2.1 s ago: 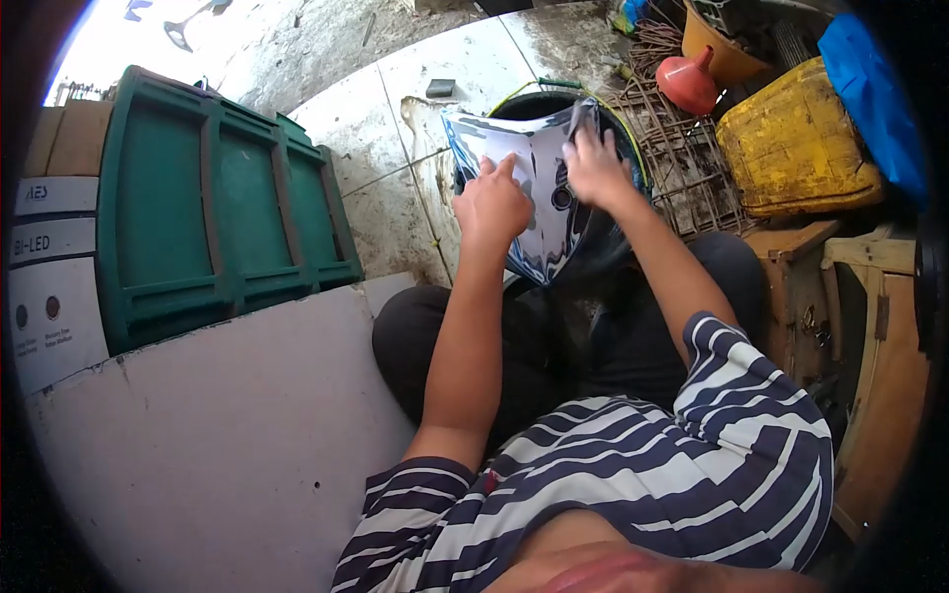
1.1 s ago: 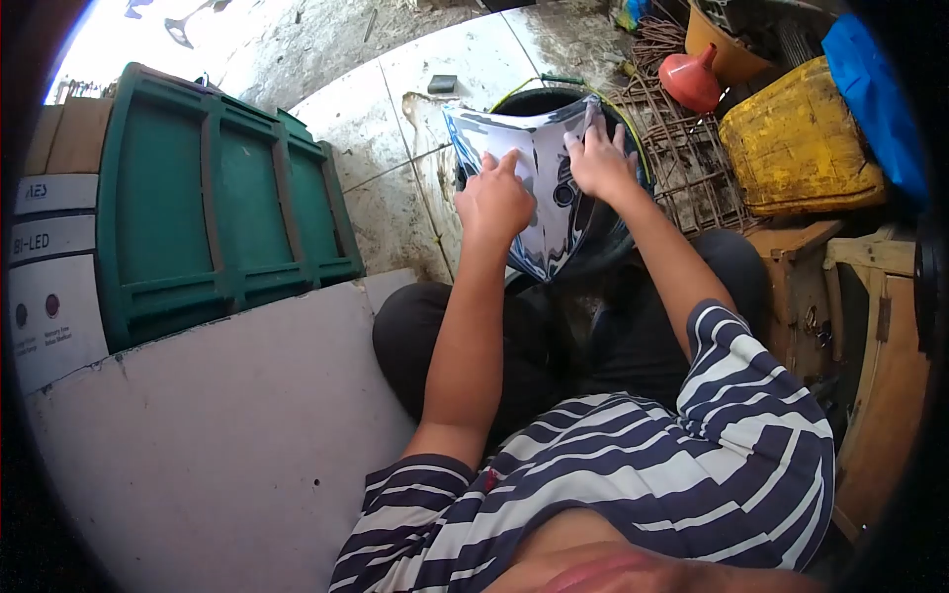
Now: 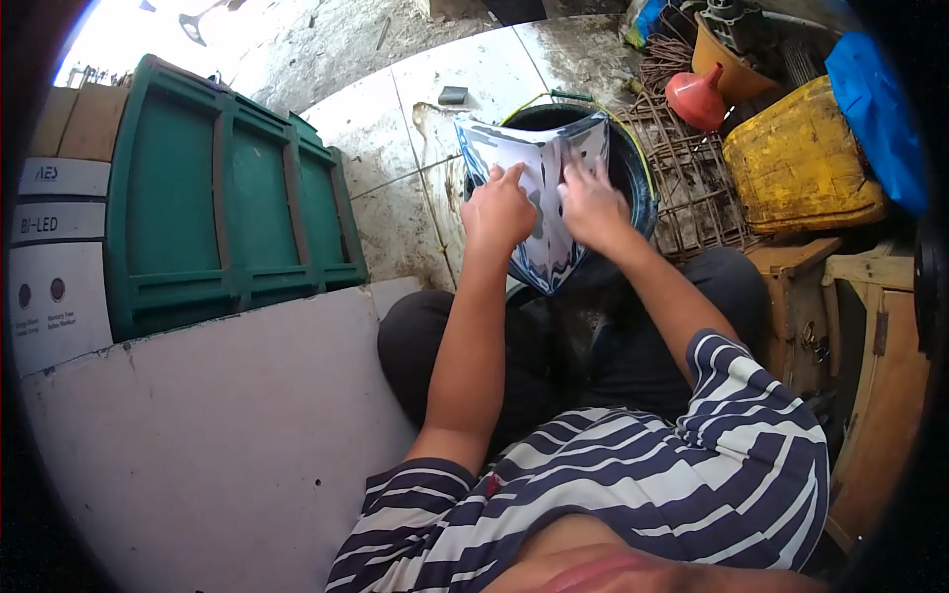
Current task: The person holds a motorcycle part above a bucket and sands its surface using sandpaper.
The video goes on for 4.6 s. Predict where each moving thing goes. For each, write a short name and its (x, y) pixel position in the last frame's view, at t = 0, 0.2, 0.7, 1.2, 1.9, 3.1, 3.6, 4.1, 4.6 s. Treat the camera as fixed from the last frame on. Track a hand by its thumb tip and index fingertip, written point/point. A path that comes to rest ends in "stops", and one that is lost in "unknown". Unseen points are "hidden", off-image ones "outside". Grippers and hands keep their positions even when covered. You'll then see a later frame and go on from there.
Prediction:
folded gray sandpaper: (568, 154) (581, 136) (590, 136) (577, 164) (585, 142) (588, 121) (545, 131) (594, 117) (551, 129)
right hand: (563, 187)/(570, 161) (576, 171)/(577, 137) (588, 178)/(590, 140) (568, 208)/(576, 168) (578, 178)/(582, 151) (571, 140)/(587, 117) (546, 162)/(551, 132) (588, 141)/(594, 115) (559, 157)/(559, 128)

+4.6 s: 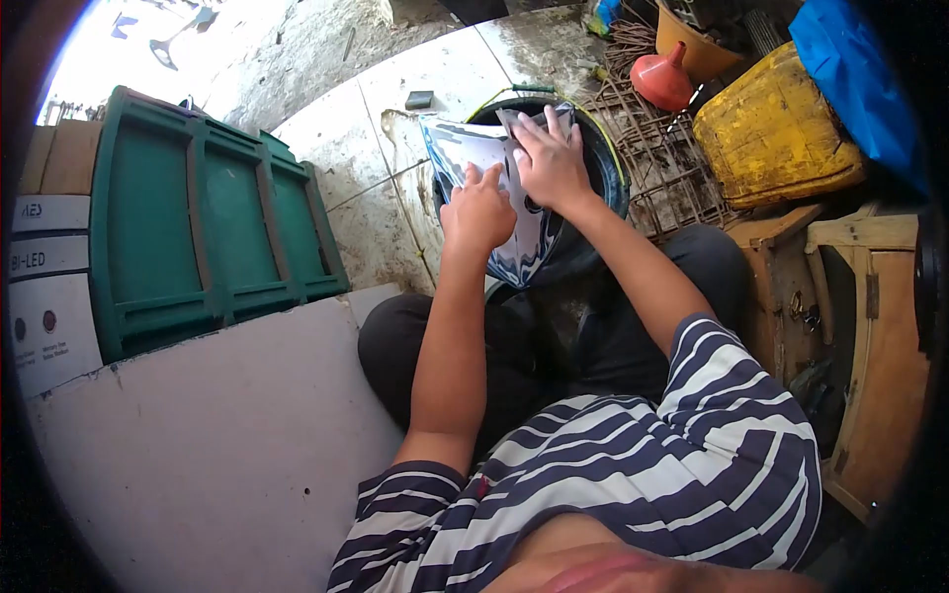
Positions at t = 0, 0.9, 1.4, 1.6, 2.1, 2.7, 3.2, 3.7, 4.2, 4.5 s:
folded gray sandpaper: (513, 123) (551, 108) (532, 114) (519, 118) (535, 112) (505, 129) (556, 106) (518, 120) stops
right hand: (523, 150)/(521, 121) (549, 134)/(551, 108) (541, 136)/(537, 111) (530, 145)/(527, 124) (538, 134)/(542, 113) (515, 154)/(508, 127) (556, 124)/(554, 107) (528, 143)/(520, 117) (533, 140)/(534, 119) (531, 138)/(530, 119)

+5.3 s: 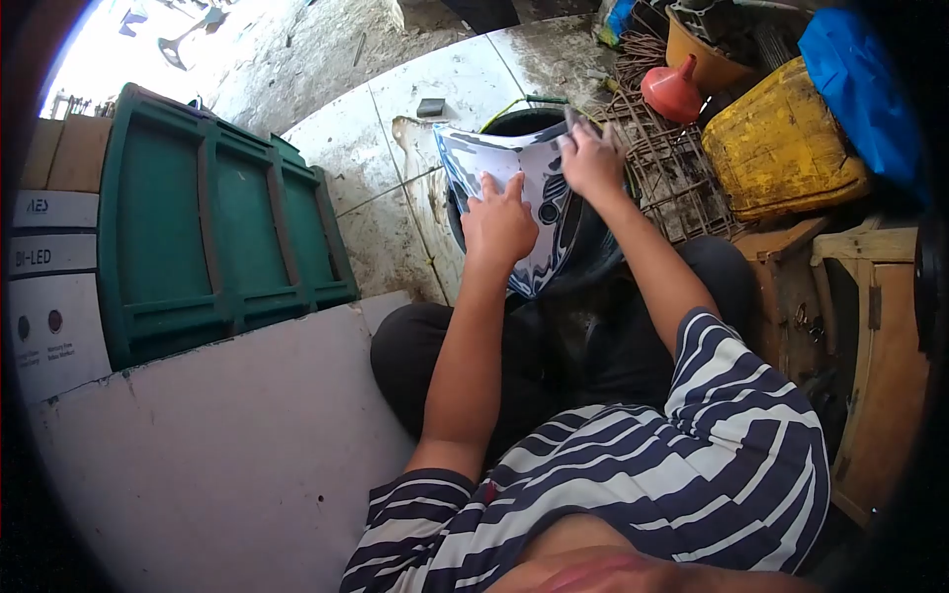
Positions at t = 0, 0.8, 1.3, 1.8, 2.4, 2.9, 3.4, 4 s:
folded gray sandpaper: (574, 122) (530, 134) (572, 120) (518, 141) (539, 125) (568, 120) (527, 131) (562, 121)
right hand: (561, 137)/(569, 119) (532, 158)/(537, 137) (569, 136)/(570, 119) (531, 161)/(525, 139) (551, 146)/(545, 123) (576, 130)/(571, 114) (542, 149)/(536, 128) (570, 133)/(562, 114)

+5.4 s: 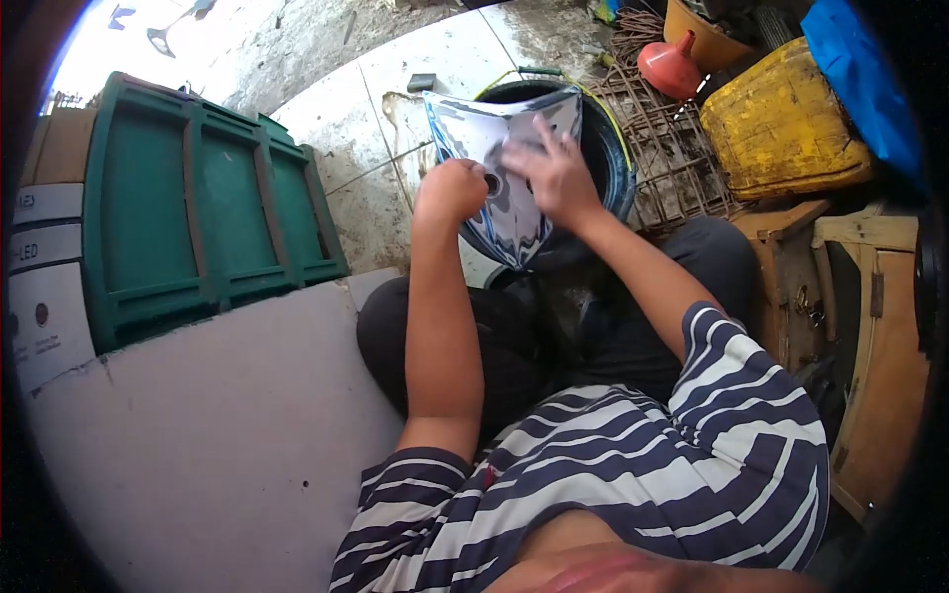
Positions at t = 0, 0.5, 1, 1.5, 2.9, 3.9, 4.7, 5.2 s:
folded gray sandpaper: (515, 150) (520, 212) (522, 144) (507, 155) (559, 123) (535, 131) stops
left hand: (480, 168)/(475, 169) (480, 165)/(470, 175) (481, 168)/(477, 180) (483, 168)/(477, 184) (488, 168)/(477, 182) (490, 164)/(484, 148) (497, 164)/(491, 158) (498, 164)/(493, 154)
right hand: (533, 169)/(506, 157) (537, 262)/(517, 215) (530, 186)/(527, 143) (523, 196)/(520, 150) (536, 163)/(559, 121) (534, 166)/(530, 132) (529, 176)/(542, 129) (521, 174)/(538, 130)

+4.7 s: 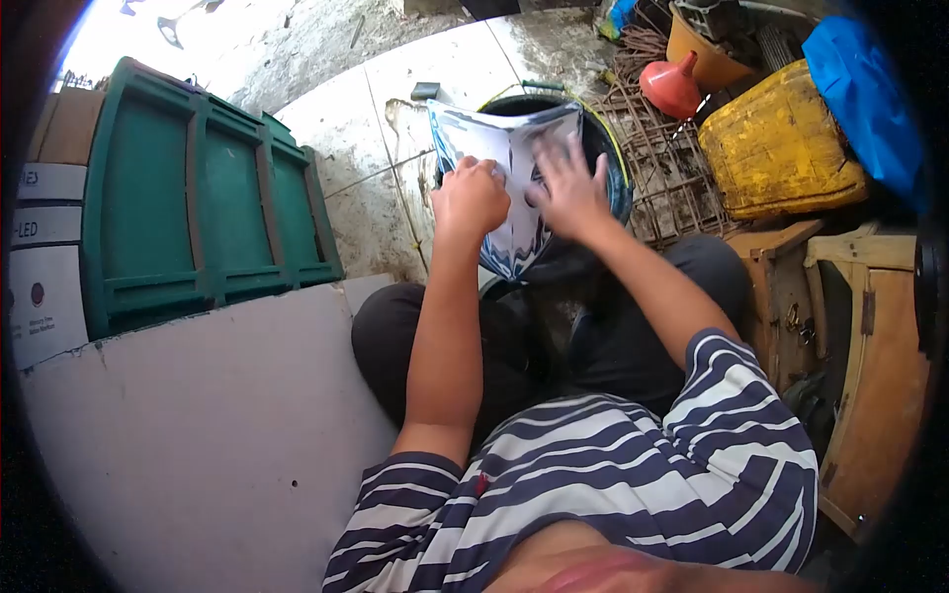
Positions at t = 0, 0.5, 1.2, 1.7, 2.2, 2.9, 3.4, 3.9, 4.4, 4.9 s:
folded gray sandpaper: (543, 148) (541, 148) (541, 144) (564, 138) (553, 137) (567, 134) (543, 140) (549, 143) (561, 129) (523, 152)
right hand: (528, 189)/(543, 143) (521, 187)/(539, 144) (527, 180)/(547, 136) (527, 177)/(565, 135) (526, 177)/(554, 133) (538, 163)/(567, 129) (529, 175)/(545, 135) (523, 181)/(548, 138) (537, 159)/(562, 125) (518, 191)/(534, 147)

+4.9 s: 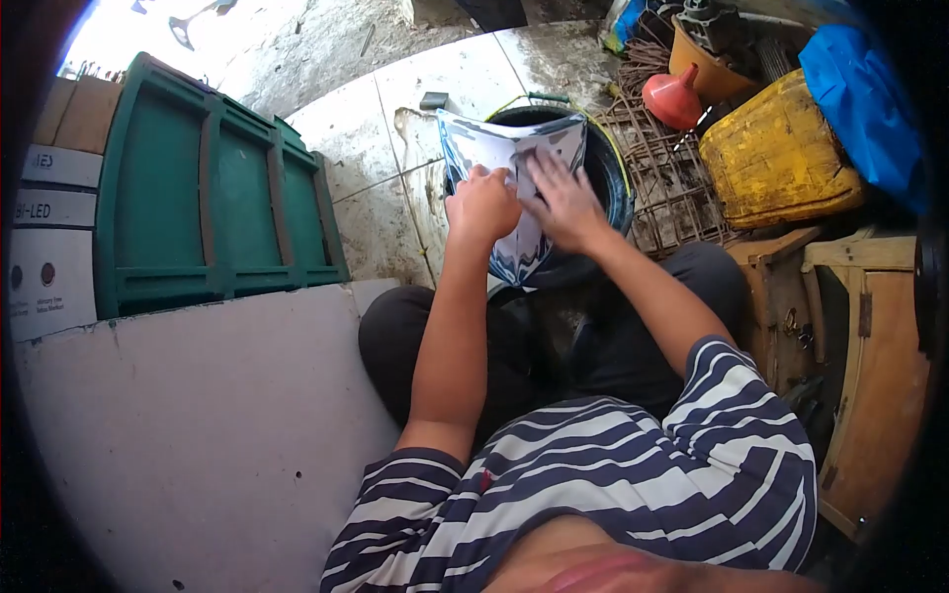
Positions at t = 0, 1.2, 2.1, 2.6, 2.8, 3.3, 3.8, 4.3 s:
folded gray sandpaper: (529, 162) (532, 168) (546, 155) (570, 142) (533, 161) (555, 151) (562, 148) (530, 170)
right hand: (523, 199)/(540, 156) (533, 205)/(534, 167) (538, 189)/(546, 154) (549, 170)/(567, 136) (523, 206)/(534, 161) (532, 186)/(549, 147) (537, 184)/(563, 144) (521, 224)/(531, 168)

